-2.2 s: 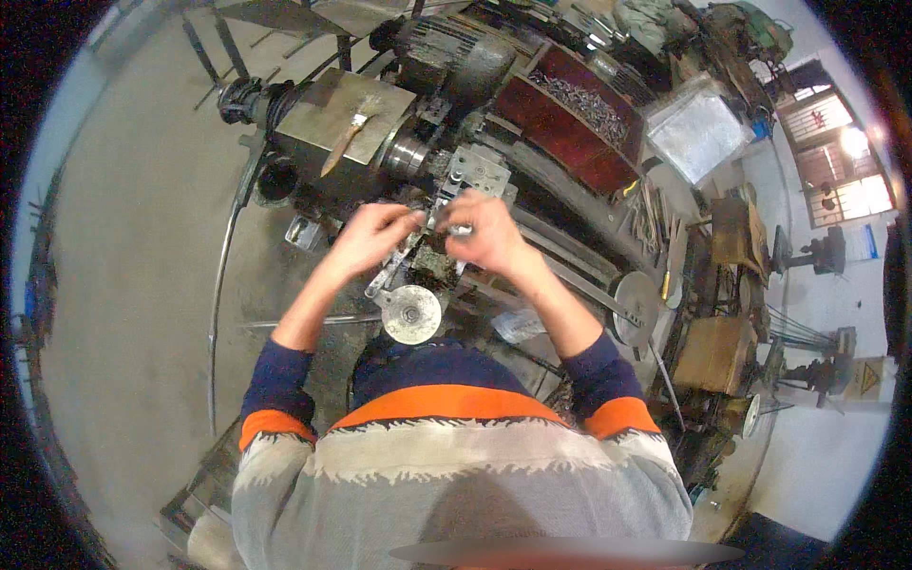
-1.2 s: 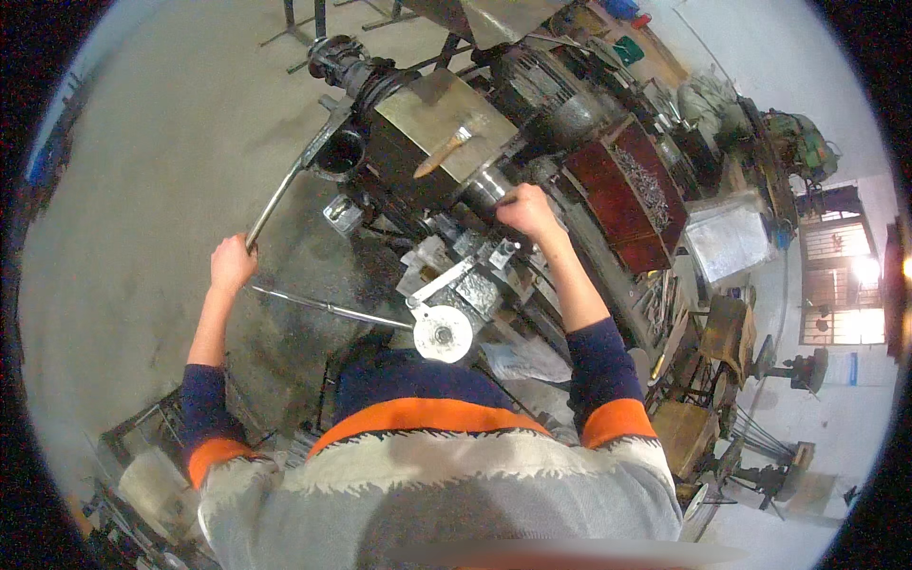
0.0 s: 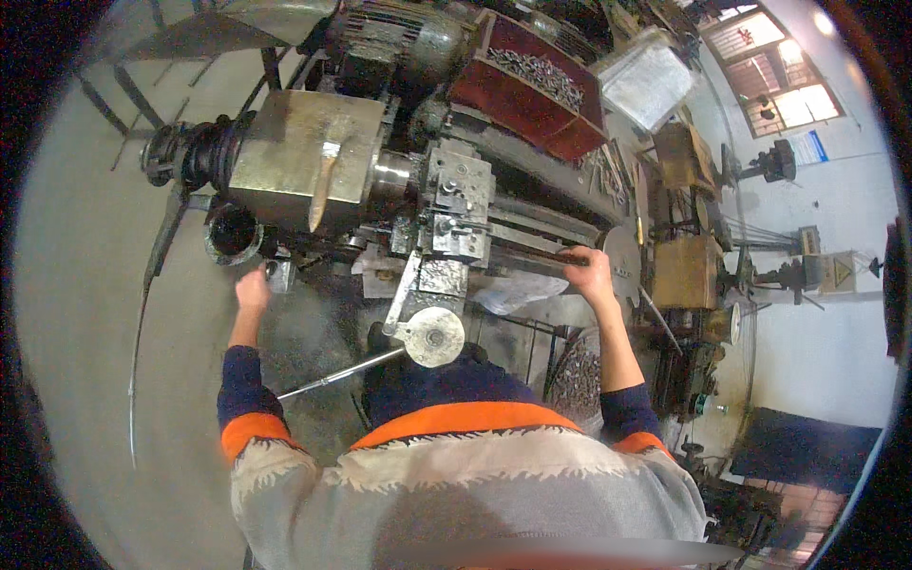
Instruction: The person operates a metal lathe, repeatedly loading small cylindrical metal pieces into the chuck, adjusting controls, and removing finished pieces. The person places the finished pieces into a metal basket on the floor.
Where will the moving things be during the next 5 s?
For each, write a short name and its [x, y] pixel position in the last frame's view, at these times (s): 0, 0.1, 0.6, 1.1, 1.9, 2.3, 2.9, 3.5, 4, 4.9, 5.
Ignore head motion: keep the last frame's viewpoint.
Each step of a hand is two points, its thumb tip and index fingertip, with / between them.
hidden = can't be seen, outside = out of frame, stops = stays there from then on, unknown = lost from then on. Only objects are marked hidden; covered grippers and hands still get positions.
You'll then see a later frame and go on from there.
steel lever with small brass-colored disc: [335, 378] [335, 378] [335, 378] [323, 377] [327, 362] [317, 364] [352, 314] [349, 319] [338, 311] [321, 301] [321, 301]
steel lever with large gray disc: [660, 316] [660, 316] [663, 317] [650, 314] [625, 336] [624, 330] [643, 316] [626, 330] [640, 319] [648, 317] [653, 326]
sliding steel tool carriage: [457, 208] [457, 208] [457, 208] [426, 205] [415, 198] [414, 196] [428, 189] [452, 186] [453, 183] [463, 184] [463, 184]
left hand: [264, 282]/[263, 272] [254, 277]/[256, 265] [253, 329]/[245, 316] [229, 394]/[232, 402] [243, 364]/[248, 362] [239, 364]/[242, 364] [273, 291]/[277, 296] [284, 279]/[280, 280] [275, 274]/[282, 280] [253, 292]/[244, 291] [255, 291]/[240, 289]
right hand: [568, 269]/[564, 253] [577, 280]/[575, 264] [642, 296]/[647, 286] [637, 311]/[641, 307] [616, 334]/[619, 333] [615, 328]/[620, 328] [630, 312]/[636, 313] [614, 324]/[621, 329] [629, 316]/[635, 317] [630, 321]/[641, 314] [628, 328]/[640, 320]

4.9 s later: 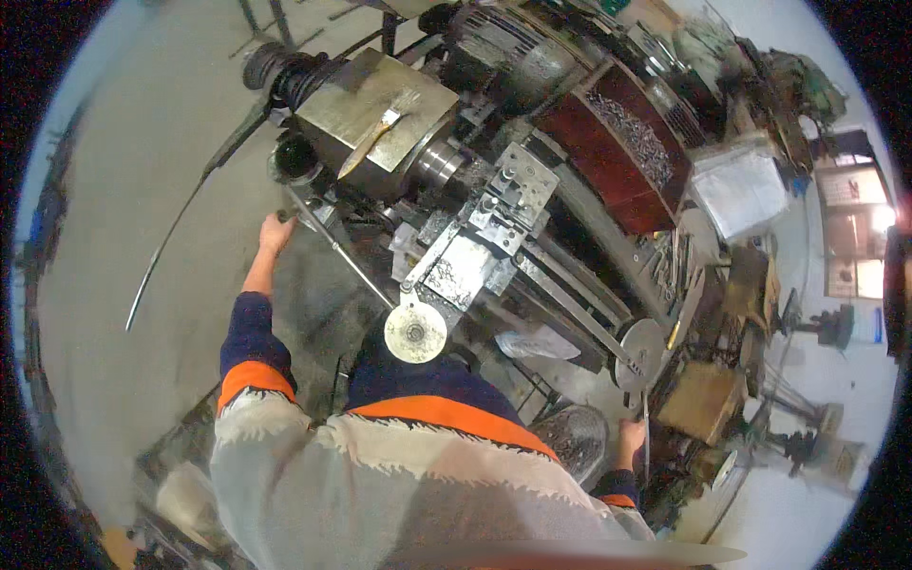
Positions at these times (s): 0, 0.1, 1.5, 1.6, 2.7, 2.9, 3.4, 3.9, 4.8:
long steel clamping lever: [187, 204] [187, 204] [203, 185] [219, 195] [238, 208] [239, 203] [232, 197] [225, 187] [230, 229]
small cylindrical metal piece: [462, 175] [462, 175] [461, 178] [464, 178] [618, 260] hidden hidden hidden hidden
small cylindrical metal piece: hidden hidden hidden hidden hidden hidden hidden [565, 422] [514, 332]
left hand: [297, 214]/[290, 210] [299, 216]/[288, 207] [168, 234]/[164, 235] [190, 238]/[186, 246] [223, 273]/[212, 271] [219, 272]/[209, 270] [214, 269]/[203, 265] [208, 266]/[204, 270] [506, 325]/[494, 308]
right hand: [625, 424]/[640, 422] [620, 429]/[635, 428] [461, 194]/[462, 185] [466, 195]/[469, 187] [604, 303]/[607, 266] [648, 219]/[668, 186] [545, 373]/[556, 359] [548, 427]/[555, 423] [516, 375]/[519, 347]

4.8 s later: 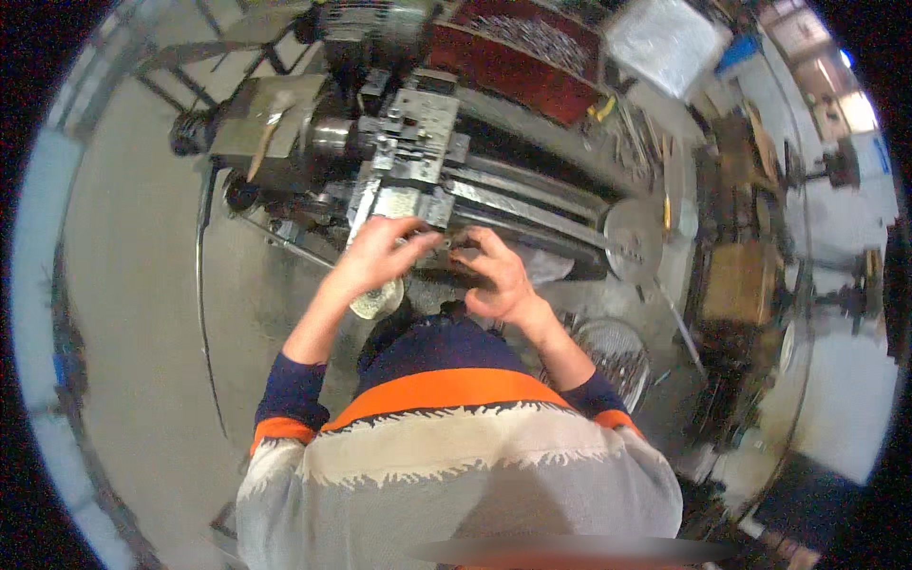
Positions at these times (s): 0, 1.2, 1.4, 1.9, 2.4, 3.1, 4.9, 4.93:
long steel clamping lever: [200, 278] [200, 278] [199, 269] [164, 260] [156, 240] [166, 259] stops
steel lever with large gray disc: [678, 321] [678, 321] [678, 321] [678, 321] [678, 321] [678, 321] [645, 354] [645, 352]
small cylindrical metal piece: [443, 244] [363, 143] stops
left hand: [434, 241]/[423, 233] [193, 331]/[186, 329] [212, 324]/[207, 326] [160, 304]/[157, 302] [153, 275]/[150, 265] [270, 245]/[266, 235] [270, 224]/[269, 226] [270, 224]/[269, 227]
right hand: [473, 289]/[457, 257] [377, 156]/[368, 147] [377, 155]/[372, 147] [378, 151]/[384, 141] [385, 157]/[373, 139] [568, 263]/[571, 249] [635, 355]/[640, 361] [635, 353]/[639, 360]

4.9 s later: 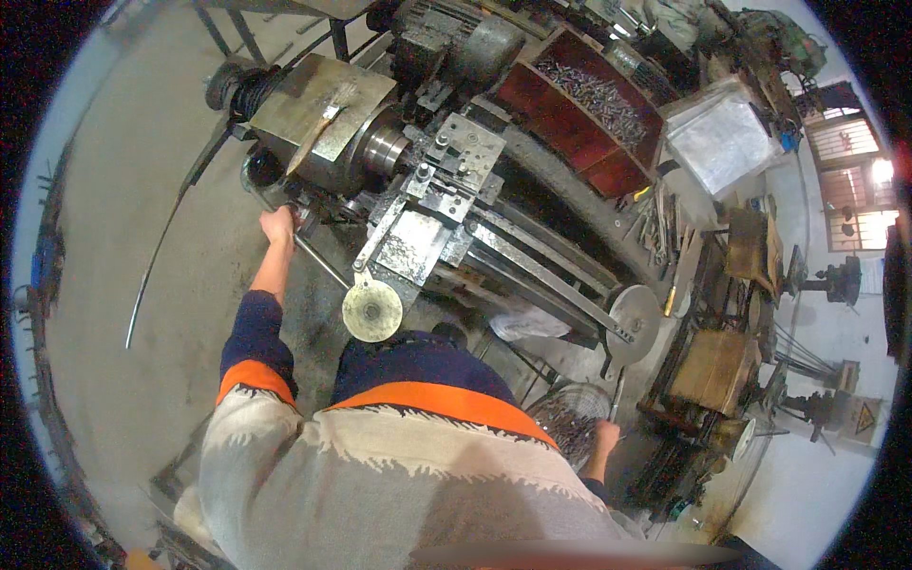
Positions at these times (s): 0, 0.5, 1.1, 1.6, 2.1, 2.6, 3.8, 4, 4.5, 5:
long steel clamping lever: [171, 217] [171, 217] [171, 217] [171, 217] [171, 217] [171, 217] [169, 222] [191, 236] [170, 260] [170, 260]
steel lever with small brass-colored disc: [309, 249] [294, 262] [287, 297] [290, 298] [286, 308] [282, 316] stops
steel lever with large gray disc: [610, 423] [642, 410] [611, 421] [628, 416] [645, 399] [645, 416] stops
sliding steel tool carriage: [453, 171] [451, 178] [444, 191] [444, 191] [446, 205] [424, 201] stops
small cylindrical metal piece: [409, 160] [409, 160] [409, 160] [409, 160] [409, 160] [409, 160] [404, 161] [410, 155] [374, 209] [400, 230]
left hand: [286, 207]/[285, 209] [261, 232]/[258, 242] [245, 283]/[249, 286] [246, 282]/[250, 285] [239, 291]/[238, 300] [284, 218]/[277, 210] [155, 263]/[151, 264] [188, 283]/[185, 291] [252, 240]/[264, 239] [407, 221]/[415, 226]
right hand: [600, 422]/[603, 428] [636, 406]/[637, 410] [604, 420]/[605, 424] [616, 412]/[620, 416] [637, 392]/[644, 395] [577, 414]/[587, 415] [414, 162]/[417, 152] [412, 163]/[421, 154] [404, 226]/[383, 204] [413, 255]/[407, 236]

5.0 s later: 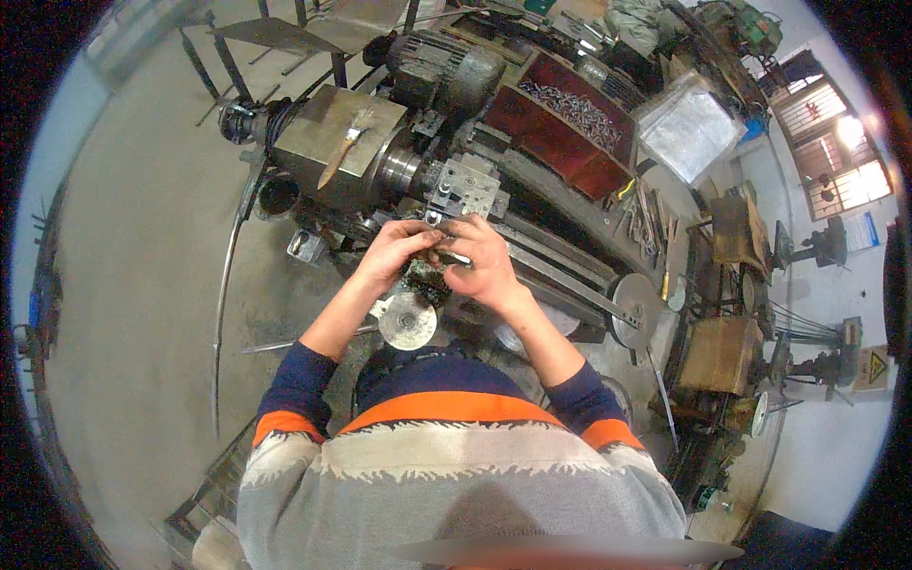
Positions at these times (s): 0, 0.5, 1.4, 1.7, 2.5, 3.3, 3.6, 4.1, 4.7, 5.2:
long steel clamping lever: [228, 264] [228, 264] [178, 237] [171, 224] [202, 226] stops
steel lever with small brass-colored disc: [296, 343] [296, 343] [296, 343] [296, 343] [296, 343] [302, 346] [309, 343] [301, 328] [303, 320] [316, 318]
steel lever with large gray disc: [663, 395] [663, 395] [663, 395] [663, 395] [663, 395] [656, 382] [651, 389] [635, 394] [632, 395] [650, 387]
small cylindrical metal piece: [436, 237] [427, 179] stops
left hand: [435, 232]/[441, 238] [267, 248]/[260, 237] [186, 291]/[179, 287] [170, 268]/[166, 263] [292, 251]/[289, 240] [237, 342]/[237, 342] [241, 340]/[240, 340] [235, 323]/[235, 319] [240, 308]/[240, 301] [252, 310]/[255, 313]
right hand: [445, 262]/[440, 244] [437, 195]/[433, 183] [428, 196]/[432, 188] [436, 197]/[434, 185] [573, 320]/[579, 308] [645, 382]/[653, 381] [641, 388]/[650, 387] [625, 395]/[630, 396] [620, 396]/[626, 398] [637, 386]/[642, 391]

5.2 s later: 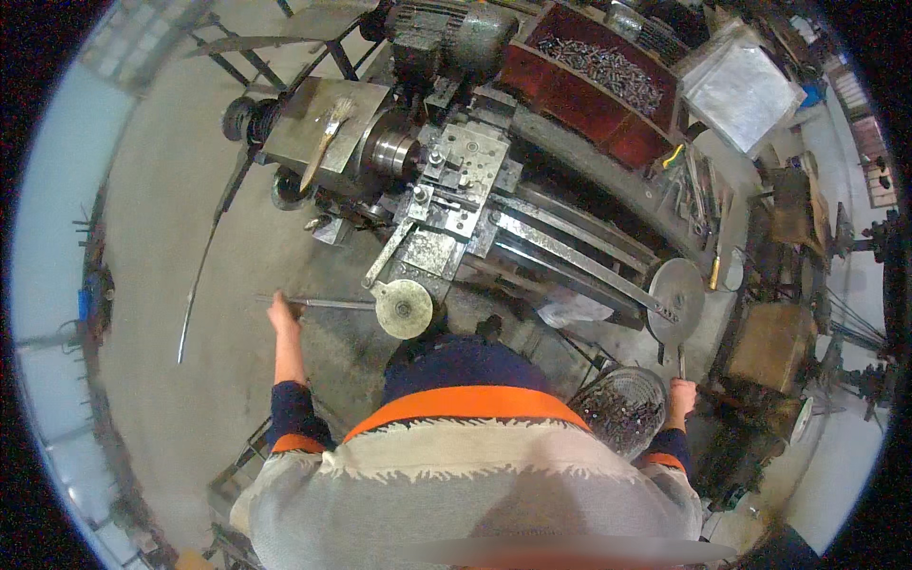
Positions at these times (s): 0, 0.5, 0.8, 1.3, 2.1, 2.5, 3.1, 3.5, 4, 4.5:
long steel clamping lever: [208, 247] [208, 247] [208, 247] [208, 247] [208, 247] [208, 247] [208, 247] [208, 247] [195, 259] [251, 212]
steel lever with small brass-colored disc: [323, 302] [346, 248] [328, 248] [334, 244] [297, 268] stops
sliding steel tool carriage: [456, 180] [472, 169] [468, 161] [465, 165] [470, 163] [482, 161] stops
left hand: [278, 290]/[283, 292] [317, 224]/[319, 227] [310, 218]/[311, 223] [319, 222]/[319, 225] [294, 224]/[299, 228] [266, 229]/[258, 222] [261, 242]/[253, 227] [189, 259]/[187, 248] [192, 316]/[192, 328] [248, 270]/[236, 272]
right hand: [675, 380]/[680, 385] [689, 379]/[693, 386] [666, 397]/[671, 400] [677, 395]/[684, 399] [683, 382]/[698, 377] [649, 390]/[654, 386] [642, 349]/[647, 337] [471, 171]/[461, 146] [414, 175]/[423, 163] [539, 113]/[545, 81]

